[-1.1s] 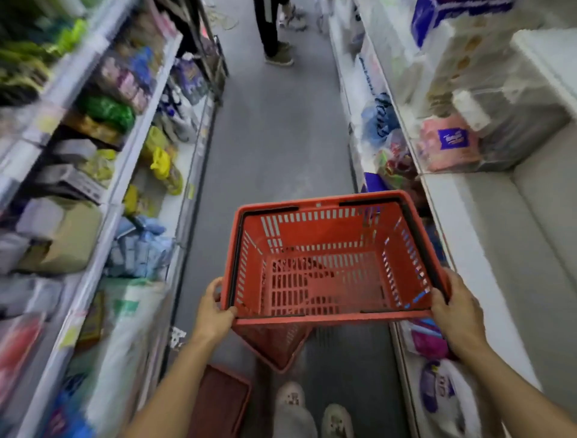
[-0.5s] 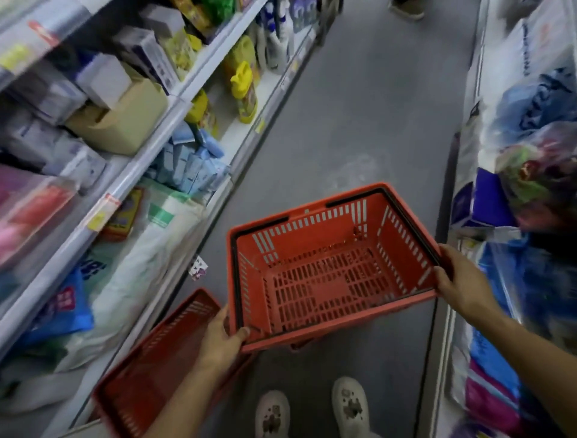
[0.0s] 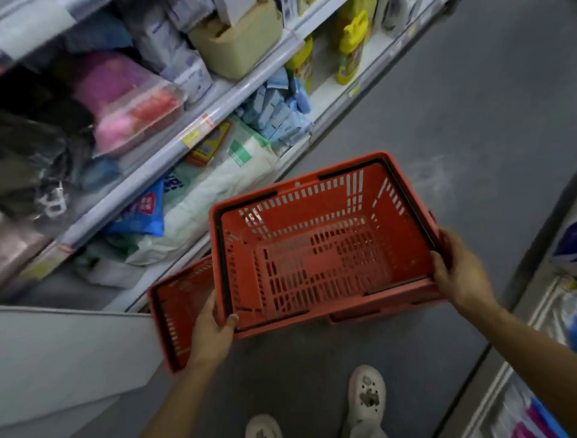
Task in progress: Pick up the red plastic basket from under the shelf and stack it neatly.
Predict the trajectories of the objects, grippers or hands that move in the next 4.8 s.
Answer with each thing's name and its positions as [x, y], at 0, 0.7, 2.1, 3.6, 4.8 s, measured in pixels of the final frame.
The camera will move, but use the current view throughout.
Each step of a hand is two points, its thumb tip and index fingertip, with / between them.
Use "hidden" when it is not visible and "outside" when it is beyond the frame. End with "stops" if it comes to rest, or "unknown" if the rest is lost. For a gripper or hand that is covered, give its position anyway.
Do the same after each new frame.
red plastic shopping basket: [325, 248] [195, 291] [183, 290] [183, 290] hidden
red plastic shopping basket: [383, 309] [383, 309] [376, 266] [145, 334] [158, 306]
left hand: [233, 321]/[221, 287] [138, 366]/[128, 348] [320, 287]/[305, 269] [155, 325]/[135, 295] [155, 318]/[140, 306]
right hand: [431, 251]/[436, 228] [266, 286]/[267, 268] [427, 275]/[437, 257] [331, 268]/[344, 245] [263, 270]/[262, 245]

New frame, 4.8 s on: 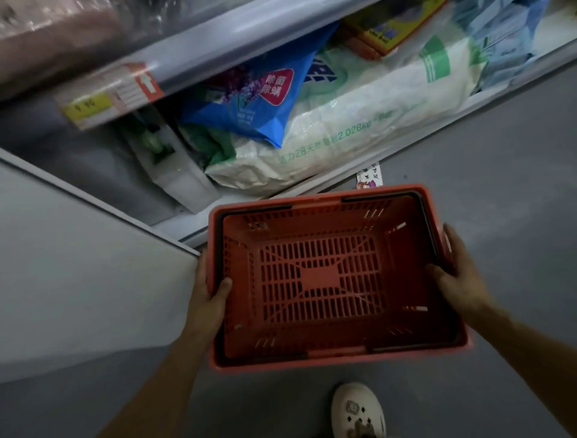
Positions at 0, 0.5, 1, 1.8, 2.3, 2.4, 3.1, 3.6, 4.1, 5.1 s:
red plastic shopping basket: [332, 275] [346, 296] outside hidden hidden hidden hidden hidden hidden hidden
left hand: [233, 273]/[214, 245] [227, 288]/[214, 253] [168, 361]/[171, 247] unknown
right hand: [430, 264]/[443, 222] [456, 289]/[458, 246] outside unknown

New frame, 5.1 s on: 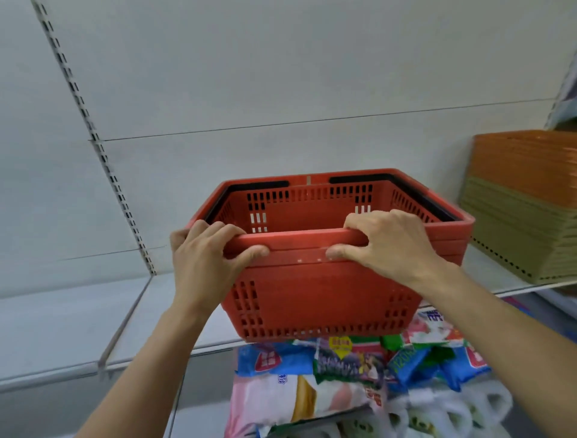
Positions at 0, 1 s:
red plastic shopping basket: [320, 257] [468, 211]
red plastic shopping basket: [323, 226] [471, 186]
red plastic shopping basket: [325, 300] [483, 246]
left hand: [269, 247]/[247, 240] [437, 201]/[409, 205]
right hand: [324, 252]/[348, 235] [474, 206]/[479, 194]

